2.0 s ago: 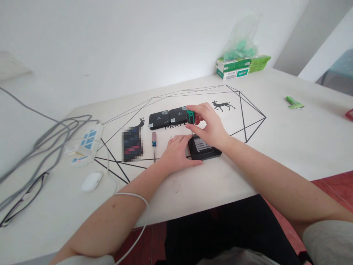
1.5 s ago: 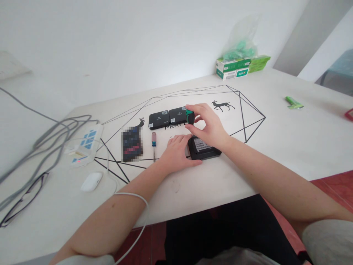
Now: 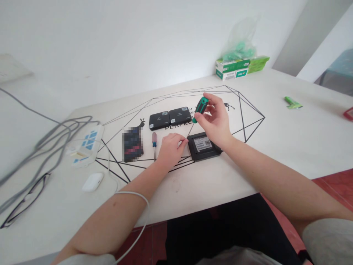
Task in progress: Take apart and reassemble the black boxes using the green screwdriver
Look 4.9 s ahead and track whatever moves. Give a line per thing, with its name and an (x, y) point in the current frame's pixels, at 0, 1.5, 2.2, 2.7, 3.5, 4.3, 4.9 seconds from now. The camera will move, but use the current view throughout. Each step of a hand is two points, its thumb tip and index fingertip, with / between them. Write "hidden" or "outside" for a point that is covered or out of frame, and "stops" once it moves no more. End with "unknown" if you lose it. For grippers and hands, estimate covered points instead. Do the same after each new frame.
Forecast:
green-handled screwdriver: (200, 110) (197, 120) (195, 123) (193, 124) (194, 122) (196, 126) (193, 126)
black box with circuit board: (204, 146) (200, 142) stops
left hand: (186, 140)/(185, 144) (197, 151)/(194, 135) (200, 152)/(196, 136) (197, 151)/(199, 141) (197, 151)/(199, 142) (197, 151)/(199, 142) (197, 151)/(196, 144)
right hand: (197, 115)/(204, 92) (195, 125)/(192, 108) (192, 129)/(189, 112) (193, 131)/(186, 114) (188, 126)/(188, 114) (200, 118)/(191, 114) (196, 121)/(186, 115)

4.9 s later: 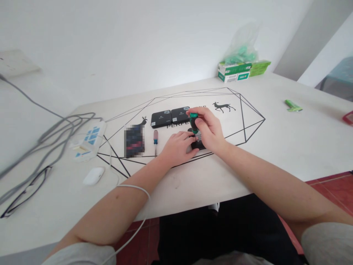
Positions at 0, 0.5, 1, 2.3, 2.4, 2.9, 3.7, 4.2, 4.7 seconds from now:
green-handled screwdriver: (194, 124) (195, 121) (195, 121) (195, 121) (195, 121) (196, 121) (198, 117) (197, 119) (196, 123)
right hand: (197, 118)/(188, 112) (197, 120)/(193, 108) (196, 124)/(191, 108) (188, 127)/(189, 110) (191, 126)/(192, 107) (190, 125)/(191, 105) (193, 121)/(196, 106) (195, 124)/(192, 106) (200, 120)/(191, 109)

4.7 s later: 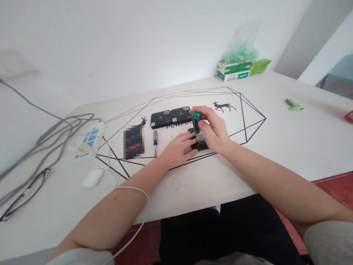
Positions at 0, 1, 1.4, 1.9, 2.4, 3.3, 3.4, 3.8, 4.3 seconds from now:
green-handled screwdriver: (196, 124) (195, 121) (197, 121) (202, 115) (221, 104) (226, 116) stops
small red and blue screwdriver: (156, 142) (156, 142) (156, 142) (156, 142) (157, 137) (160, 130) (162, 128) (163, 125) (165, 125)
black box with circuit board: (201, 140) (201, 140) (202, 140) (201, 139) (203, 138) (203, 138) (201, 139) (194, 140) (194, 141)
left hand: (197, 150)/(199, 142) (197, 150)/(202, 142) (197, 150)/(201, 142) (197, 149)/(198, 141) (174, 134)/(177, 135) (162, 126)/(159, 117) (161, 119)/(153, 112) (160, 119)/(147, 117) (163, 120)/(150, 116)
right hand: (200, 121)/(191, 109) (192, 127)/(192, 108) (193, 126)/(195, 108) (196, 120)/(201, 103) (217, 100)/(221, 90) (202, 133)/(199, 119) (207, 151)/(194, 128) (198, 155)/(186, 131) (197, 154)/(185, 132)

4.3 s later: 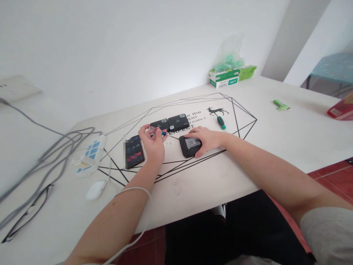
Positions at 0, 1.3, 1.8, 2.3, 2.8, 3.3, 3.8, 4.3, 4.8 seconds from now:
left hand: (162, 129)/(149, 126) (169, 133)/(150, 127) (174, 135)/(158, 124) (170, 136)/(152, 131) (171, 137)/(155, 129) (173, 137)/(158, 128) (174, 138)/(159, 127) stops

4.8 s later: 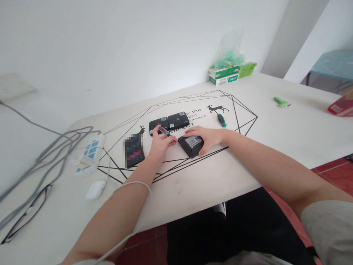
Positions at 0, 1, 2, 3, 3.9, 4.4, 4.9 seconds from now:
small red and blue screwdriver: (167, 134) (165, 134) (158, 144) stops
black box with circuit board: (192, 145) (191, 145) (189, 143) (197, 147) (187, 138) stops
black box cover with metal plate: hidden hidden hidden (191, 138) (198, 129) (198, 152) (199, 159)
left hand: (176, 137)/(161, 126) (172, 136)/(156, 125) (193, 157)/(183, 130) (195, 157)/(183, 128) (191, 141)/(186, 135) (191, 143)/(188, 147) (186, 148)/(185, 154)
right hand: (200, 156)/(183, 137) (194, 158)/(179, 136) (190, 153)/(187, 137) (192, 149)/(189, 133) (204, 111)/(190, 115) (192, 121)/(196, 126) (195, 136)/(192, 132)

